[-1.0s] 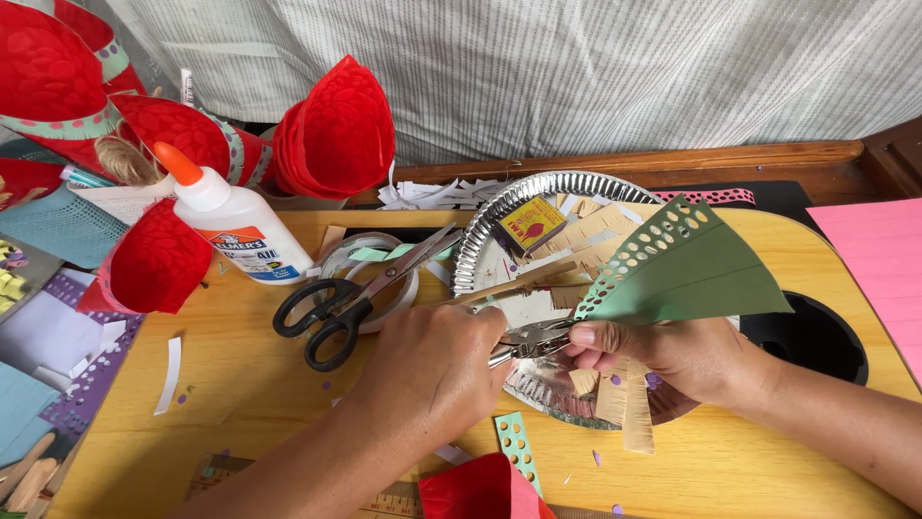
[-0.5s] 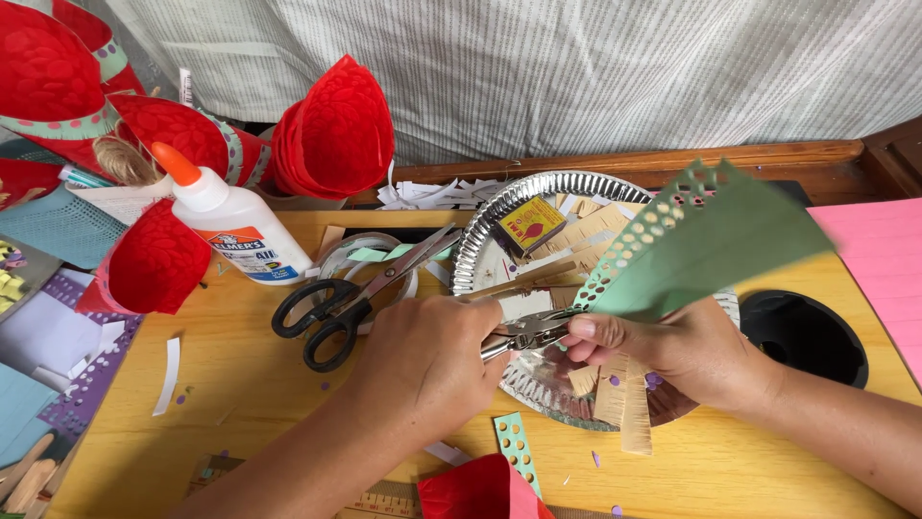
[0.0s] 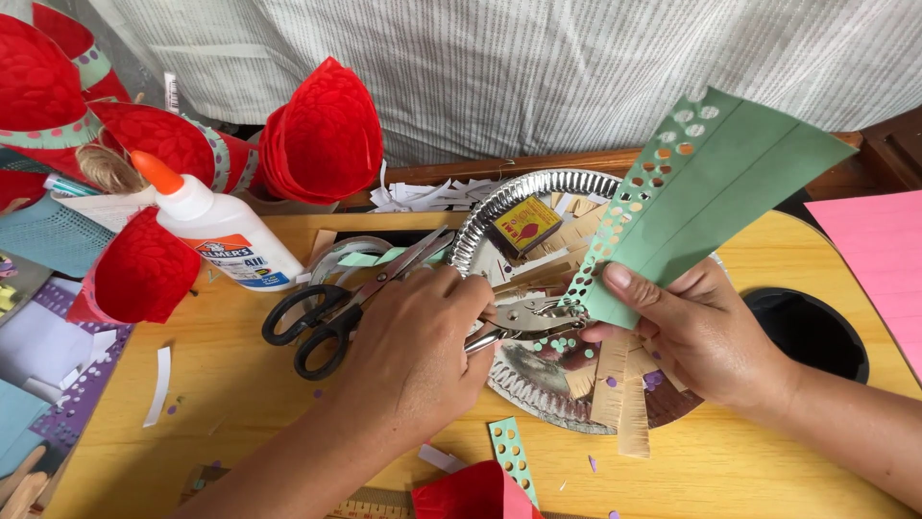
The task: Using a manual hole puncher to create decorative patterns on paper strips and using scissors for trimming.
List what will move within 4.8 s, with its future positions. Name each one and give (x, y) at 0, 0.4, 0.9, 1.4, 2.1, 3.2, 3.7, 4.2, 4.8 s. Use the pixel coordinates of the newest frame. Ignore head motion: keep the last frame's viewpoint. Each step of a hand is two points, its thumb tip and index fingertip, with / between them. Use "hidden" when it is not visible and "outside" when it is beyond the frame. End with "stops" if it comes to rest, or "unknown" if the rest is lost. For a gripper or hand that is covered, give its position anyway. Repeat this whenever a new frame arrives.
metal hole puncher: (524, 319) (521, 313) (522, 319) (522, 321) (526, 335) (522, 343) (518, 333) (507, 322) (495, 313)
green paper with punched edge: (694, 198) (713, 198) (710, 199) (708, 201) (672, 295) (666, 269) (695, 206) (741, 194) (652, 174)
left hand: (490, 347)/(476, 325) (486, 337)/(470, 317) (483, 348)/(468, 326) (474, 352)/(465, 327) (495, 368)/(485, 335) (504, 373)/(474, 354) (514, 365)/(457, 376) (504, 357)/(441, 372) (487, 350)/(467, 328)
right hand: (610, 278)/(580, 280) (618, 274)/(580, 273) (618, 279)/(585, 284) (616, 282)/(580, 277) (573, 329)/(568, 350) (568, 330)/(564, 354) (596, 288)/(561, 320) (615, 271)/(574, 304) (640, 261)/(696, 305)

